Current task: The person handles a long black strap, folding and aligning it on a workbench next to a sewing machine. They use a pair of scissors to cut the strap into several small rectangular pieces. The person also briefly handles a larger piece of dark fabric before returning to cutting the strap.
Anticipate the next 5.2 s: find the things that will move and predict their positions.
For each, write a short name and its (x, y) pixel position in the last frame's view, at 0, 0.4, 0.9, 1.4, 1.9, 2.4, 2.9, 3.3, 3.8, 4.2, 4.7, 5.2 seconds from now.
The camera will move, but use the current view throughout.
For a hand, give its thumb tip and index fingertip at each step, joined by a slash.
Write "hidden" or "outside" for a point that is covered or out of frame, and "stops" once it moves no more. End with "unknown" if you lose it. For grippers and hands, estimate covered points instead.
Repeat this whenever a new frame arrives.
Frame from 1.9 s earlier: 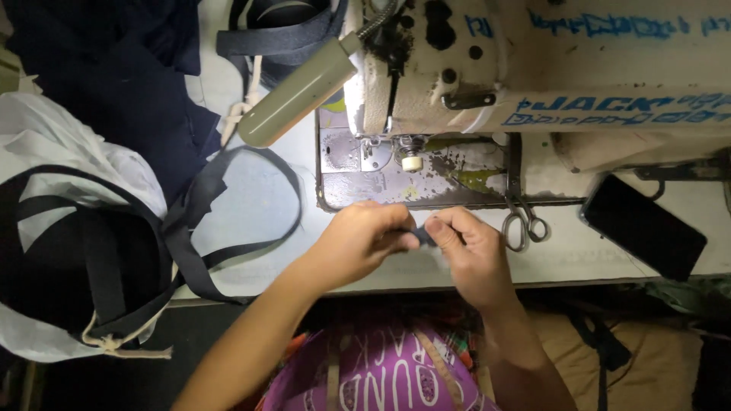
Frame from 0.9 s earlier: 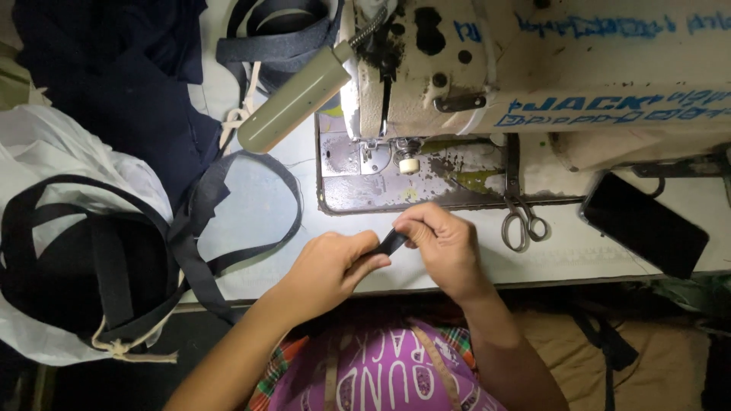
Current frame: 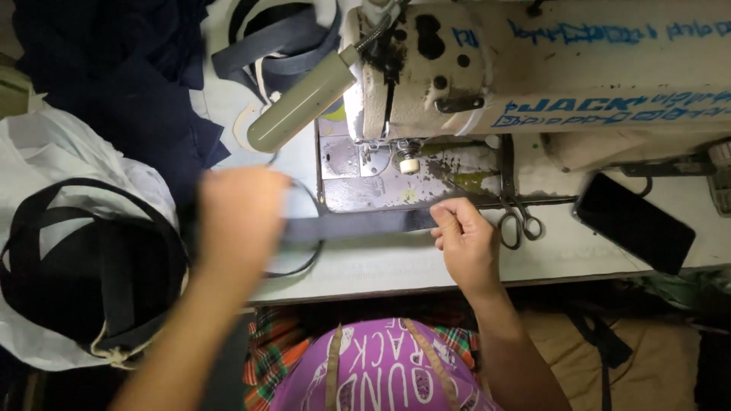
long black strap: (326, 226) (269, 234) (261, 242) (254, 244) (250, 245) (254, 249) stops
metal scissors: (509, 199) (509, 199) (511, 203) (480, 235) (429, 271) (416, 267) (416, 264) (416, 263) (416, 263) (419, 261) (417, 261) (426, 269)
left hand: (291, 204)/(281, 199) (409, 234)/(394, 241) (391, 219)/(388, 221) (385, 211)/(373, 220) (385, 212)/(394, 215) (390, 220)/(396, 231) (392, 220)/(390, 237) (393, 219)/(387, 237) (396, 225)/(392, 242) (386, 228)/(376, 241) (386, 228)/(380, 240) (381, 215)/(378, 230)
right hand: (436, 207)/(431, 214) (426, 213)/(421, 223) (509, 231)/(538, 207) (517, 273)/(493, 254) (431, 311)/(428, 322) (411, 299)/(416, 312) (411, 302)/(418, 313) (412, 304)/(420, 318) (413, 302)/(414, 314) (416, 298)/(420, 313) (411, 299)/(420, 312) (435, 304)/(417, 318)

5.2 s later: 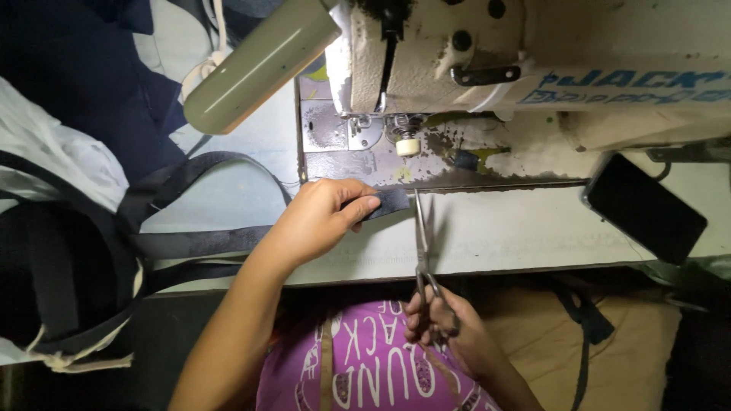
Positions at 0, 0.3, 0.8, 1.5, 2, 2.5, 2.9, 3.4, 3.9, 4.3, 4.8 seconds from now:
long black strap: (228, 241) (223, 246) (223, 249) (220, 258) (220, 263) (214, 249) (216, 263) (217, 246) (208, 248) (207, 244) (208, 215)
left hand: (375, 200)/(371, 217) (385, 205)/(387, 219) (392, 212)/(388, 228) (385, 208)/(392, 212) (390, 222)/(402, 222) (372, 218)/(358, 232) (387, 214)/(394, 220) (384, 224)/(365, 230) (383, 216)/(389, 221) (389, 224)/(381, 238) (373, 222)/(355, 227)
right hand: (433, 300)/(411, 311) (420, 315)/(410, 317) (406, 303)/(409, 311) (422, 308)/(410, 313) (414, 307)/(409, 311) (408, 298)/(415, 309) (417, 306)/(407, 311) (409, 301)/(414, 311) (419, 310)/(410, 314) (407, 308)/(405, 309) (410, 305)/(414, 314)

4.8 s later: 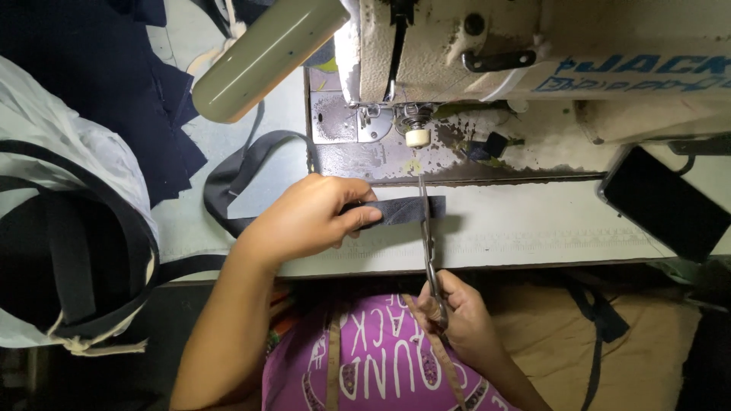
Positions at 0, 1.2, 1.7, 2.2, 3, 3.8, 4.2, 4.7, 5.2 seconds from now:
long black strap: (217, 205) (232, 210) (234, 210) (235, 210) (209, 212) (218, 207) (208, 209) (204, 207) (202, 207)
metal scissors: (431, 253) (424, 255) (425, 255) (425, 255) (434, 236) (414, 257) (447, 222) (426, 205) (426, 205)
left hand: (381, 214)/(363, 219) (391, 217)/(411, 213) (391, 217)/(413, 214) (393, 217)/(414, 214) (370, 192)/(365, 210) (376, 202)/(386, 208) (343, 171)/(352, 172) (343, 185)/(360, 179) (341, 185)/(360, 182)
right hand: (417, 299)/(421, 308) (421, 300)/(415, 304) (424, 300)/(416, 303) (422, 300)/(415, 301) (449, 265)/(421, 284) (414, 298)/(406, 303) (441, 277)/(480, 267) (494, 190)/(462, 167) (484, 164)/(473, 158)

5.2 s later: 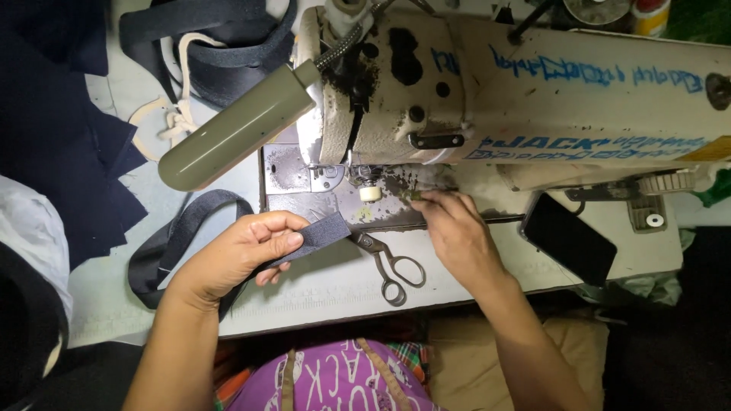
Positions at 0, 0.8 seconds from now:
right hand: (427, 214)/(417, 209) (444, 165)/(453, 164)

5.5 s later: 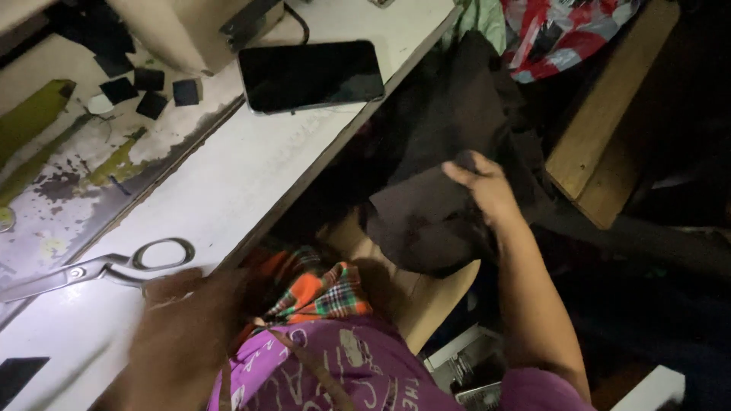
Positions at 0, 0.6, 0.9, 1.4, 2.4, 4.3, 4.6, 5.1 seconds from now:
large dark fabric piece: (445, 200) (483, 199) (450, 215) (448, 217) (443, 224) hidden hidden hidden
left hand: (262, 291)/(284, 264) (472, 247)/(448, 149) (420, 207)/(405, 211) (406, 223)/(401, 227) (405, 216)/(407, 220) (262, 336)/(291, 306) outside outside
right hand: (446, 167)/(451, 158) (500, 185)/(500, 177) (487, 221)/(508, 206) (454, 241)/(459, 272) (507, 224)/(501, 238) unknown

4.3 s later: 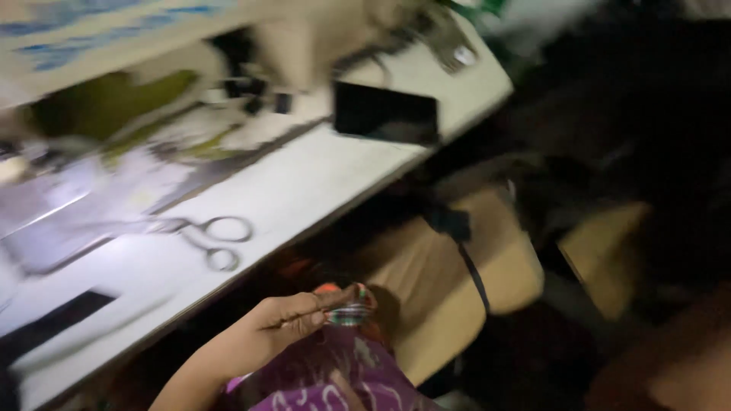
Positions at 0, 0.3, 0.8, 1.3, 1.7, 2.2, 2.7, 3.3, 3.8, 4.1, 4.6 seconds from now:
long black strap: (51, 323) (51, 323) (51, 323) (51, 323) (51, 323) (51, 323) (51, 323) (15, 408) (19, 387) (37, 372) (32, 375)
metal scissors: (177, 228) (177, 228) (177, 228) (177, 228) (177, 228) (177, 228) (177, 228) (170, 226) (197, 238) (88, 242) (181, 240)
left hand: (322, 319)/(347, 301) (163, 398)/(202, 350) (65, 322)/(15, 287) (30, 341)/(26, 289) (3, 339)/outside (22, 327)/(19, 269) (29, 325)/(28, 261) (15, 287)/(11, 266) (55, 254)/(56, 278) (92, 266)/(106, 272) (93, 260)/(70, 286)

